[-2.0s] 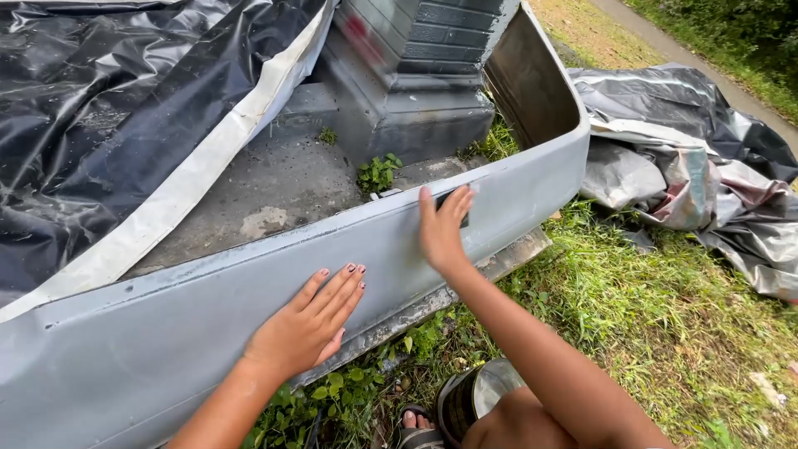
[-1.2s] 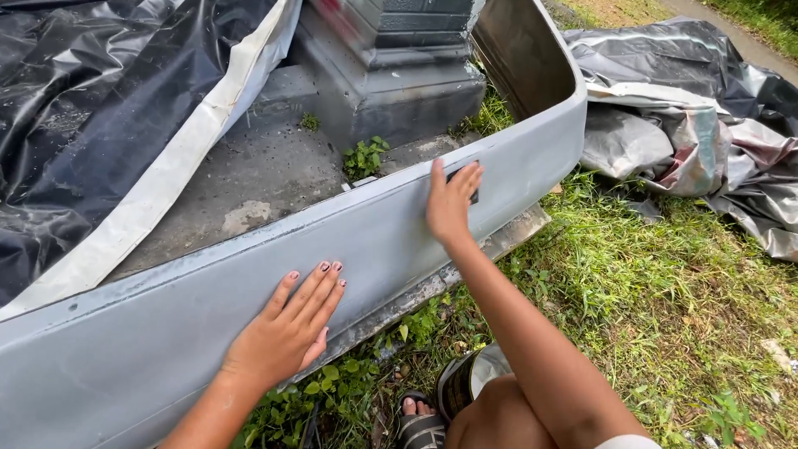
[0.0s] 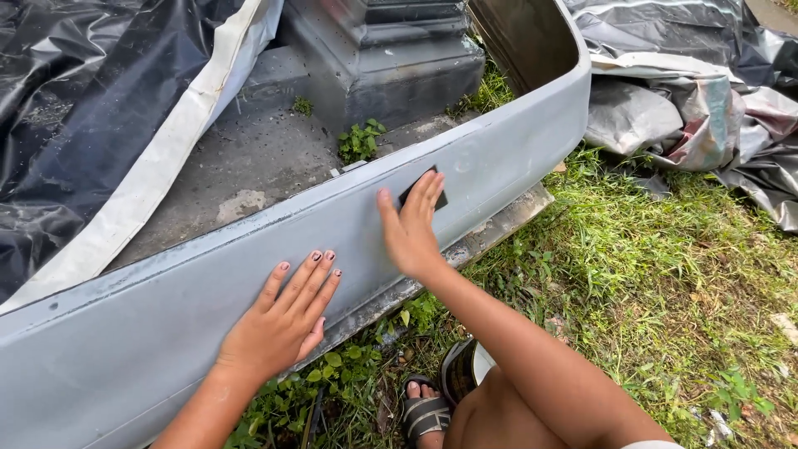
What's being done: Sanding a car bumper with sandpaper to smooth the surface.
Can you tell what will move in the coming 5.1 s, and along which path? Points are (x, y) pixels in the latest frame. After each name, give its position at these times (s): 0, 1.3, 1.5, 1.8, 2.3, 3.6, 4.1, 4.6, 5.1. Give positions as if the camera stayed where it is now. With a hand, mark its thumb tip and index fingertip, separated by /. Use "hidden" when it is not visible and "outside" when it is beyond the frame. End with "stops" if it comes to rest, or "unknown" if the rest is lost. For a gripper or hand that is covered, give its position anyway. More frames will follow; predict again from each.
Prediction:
folded black sandpaper piece: (423, 192) (417, 185) (466, 161) (436, 200) (443, 200) (477, 377) (487, 373) (354, 206) (361, 208)
left hand: (323, 322)/(342, 273) (328, 329)/(342, 275) (328, 327)/(343, 274) (328, 326)/(345, 273) (359, 307)/(368, 253) (463, 248)/(472, 202) (378, 320)/(396, 274) (330, 328)/(350, 289) (269, 304)/(285, 256)
right hand: (384, 189)/(434, 173) (383, 170)/(430, 165) (447, 135)/(478, 142) (396, 216)/(437, 178) (451, 210)/(452, 205) (487, 382)/(479, 382) (490, 363)/(486, 367) (378, 210)/(358, 197) (378, 206)/(358, 204)

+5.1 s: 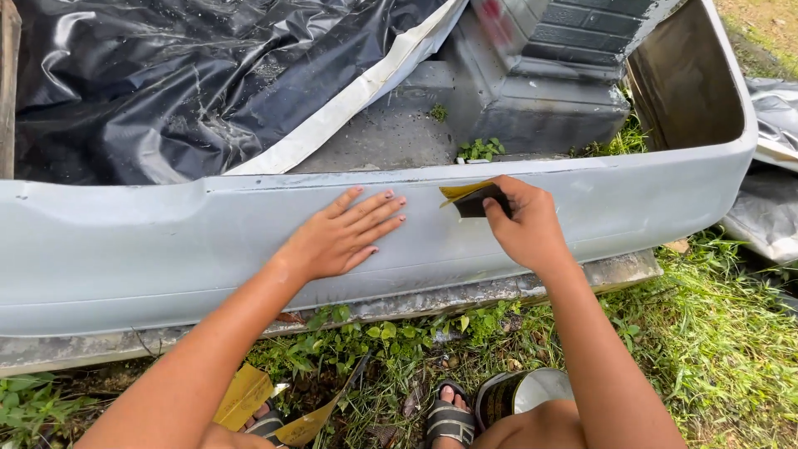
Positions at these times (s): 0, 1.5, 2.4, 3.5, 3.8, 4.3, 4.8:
folded black sandpaper piece: (476, 200) (571, 252) (450, 232) (359, 286) (409, 269) (319, 263) (370, 267)
left hand: (377, 249)/(404, 217) (493, 280)/(520, 242) (351, 288)/(380, 253) (203, 321)/(195, 265) (248, 277)/(254, 225) (229, 261)/(247, 222) (196, 245)/(195, 201)
right hand: (492, 203)/(476, 195) (582, 258)/(569, 246) (463, 235)/(450, 234) (370, 307)/(349, 280) (409, 285)/(386, 266) (314, 294)/(288, 265) (361, 304)/(339, 267)

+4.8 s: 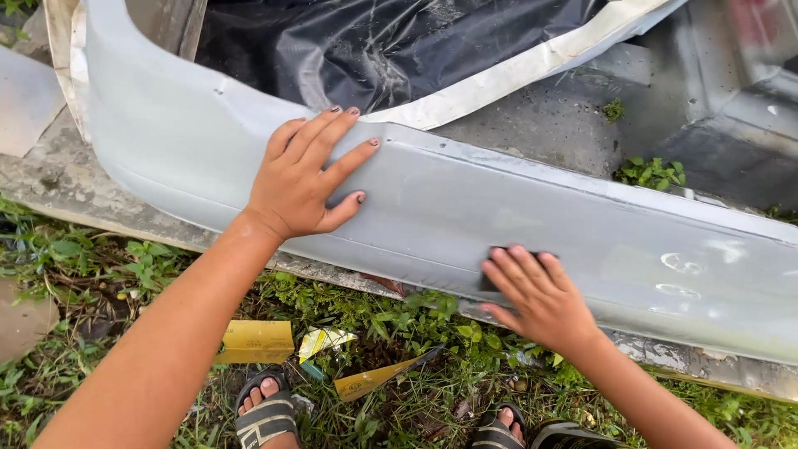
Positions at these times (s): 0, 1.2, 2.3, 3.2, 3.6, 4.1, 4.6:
folded black sandpaper piece: (514, 272) (522, 267) (411, 235) (465, 238) (419, 235) (504, 258) (429, 232)
left hand: (365, 191)/(381, 144) (364, 186)/(378, 137) (350, 176)/(370, 135) (357, 202)/(371, 136) (356, 212)/(367, 140) (360, 207)/(370, 138) (355, 214)/(366, 140)
right hand: (485, 306)/(482, 260) (473, 312)/(487, 259) (382, 295)/(377, 228) (421, 303)/(429, 228) (401, 291)/(388, 229) (460, 319)/(470, 248) (407, 294)/(399, 225)

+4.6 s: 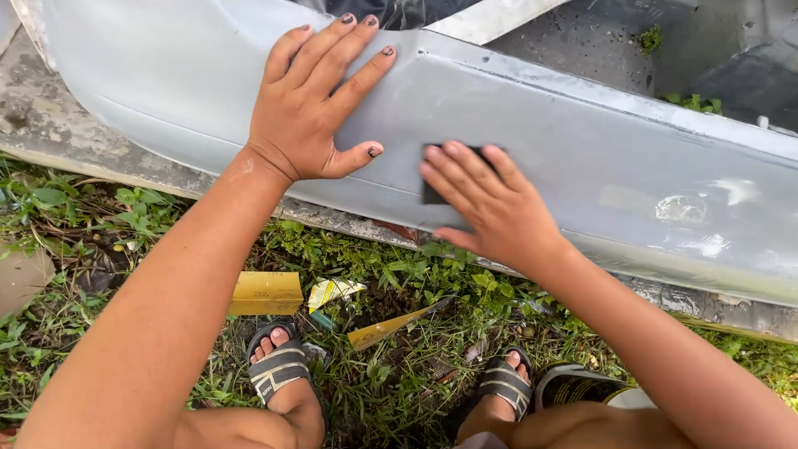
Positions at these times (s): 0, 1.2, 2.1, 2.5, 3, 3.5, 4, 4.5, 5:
folded black sandpaper piece: (456, 175) (576, 225) (560, 213) (481, 180) (499, 202) (482, 191) (446, 191) (488, 201) (446, 191)
left hand: (382, 148)/(395, 56) (379, 134)/(399, 54) (374, 134)/(389, 54) (382, 135)/(389, 52) (373, 140)/(380, 56) (374, 130)/(381, 51) (358, 109)/(382, 59) (357, 105)/(380, 55) (360, 114)/(385, 55)
right hand: (430, 243)/(425, 166) (527, 263)/(540, 213) (516, 257)/(523, 202) (441, 242)/(447, 169) (465, 252)/(469, 190) (432, 257)/(445, 182) (417, 247)/(409, 184) (446, 250)/(447, 196) (425, 239)/(409, 189)

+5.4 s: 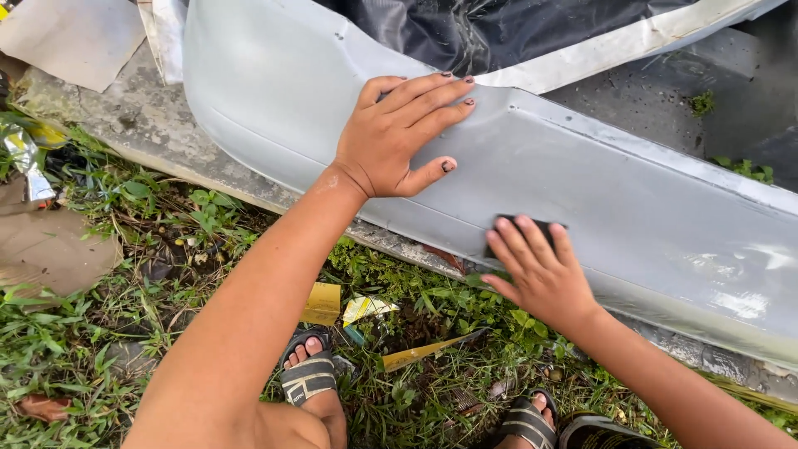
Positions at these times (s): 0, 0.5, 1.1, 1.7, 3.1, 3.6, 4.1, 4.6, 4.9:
folded black sandpaper piece: (524, 241) (514, 238) (428, 192) (587, 275) (430, 185) (569, 243) (575, 249) (628, 292) (592, 264)
left hand: (458, 162)/(476, 106) (453, 161)/(472, 114) (453, 149)/(472, 110) (454, 161)/(469, 111) (443, 142)/(466, 107) (446, 162)/(462, 112) stops
right hand: (483, 278)/(484, 233) (486, 277)/(482, 232) (395, 256)/(388, 198) (532, 315)/(553, 264) (406, 256)/(402, 182) (537, 319)/(542, 277) (561, 279)/(567, 246) (611, 291)/(641, 270) (575, 258)/(582, 258)

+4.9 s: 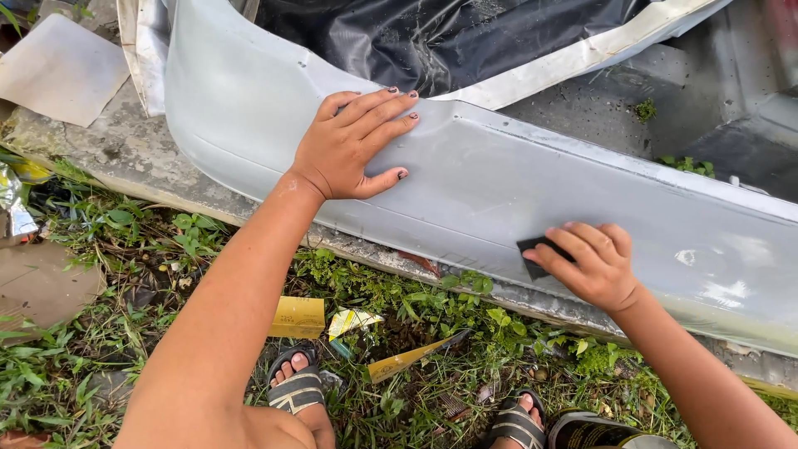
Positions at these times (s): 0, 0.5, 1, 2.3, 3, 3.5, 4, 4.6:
folded black sandpaper piece: (549, 254) (537, 243) (409, 196) (577, 263) (434, 211) (553, 255) (384, 193) (441, 214)
left hand: (408, 171)/(418, 119) (410, 174)/(415, 121) (391, 157)/(413, 121) (382, 137)/(405, 123) (370, 197)/(380, 155) (328, 198)/(360, 161) (317, 193)/(352, 156) (319, 192)/(353, 155)
right hand: (534, 250)/(539, 249) (487, 283)/(499, 235) (413, 233)/(381, 203) (565, 289)/(542, 262) (442, 240)/(415, 217) (541, 281)/(521, 252) (398, 221)/(367, 200) (445, 244)/(415, 220)

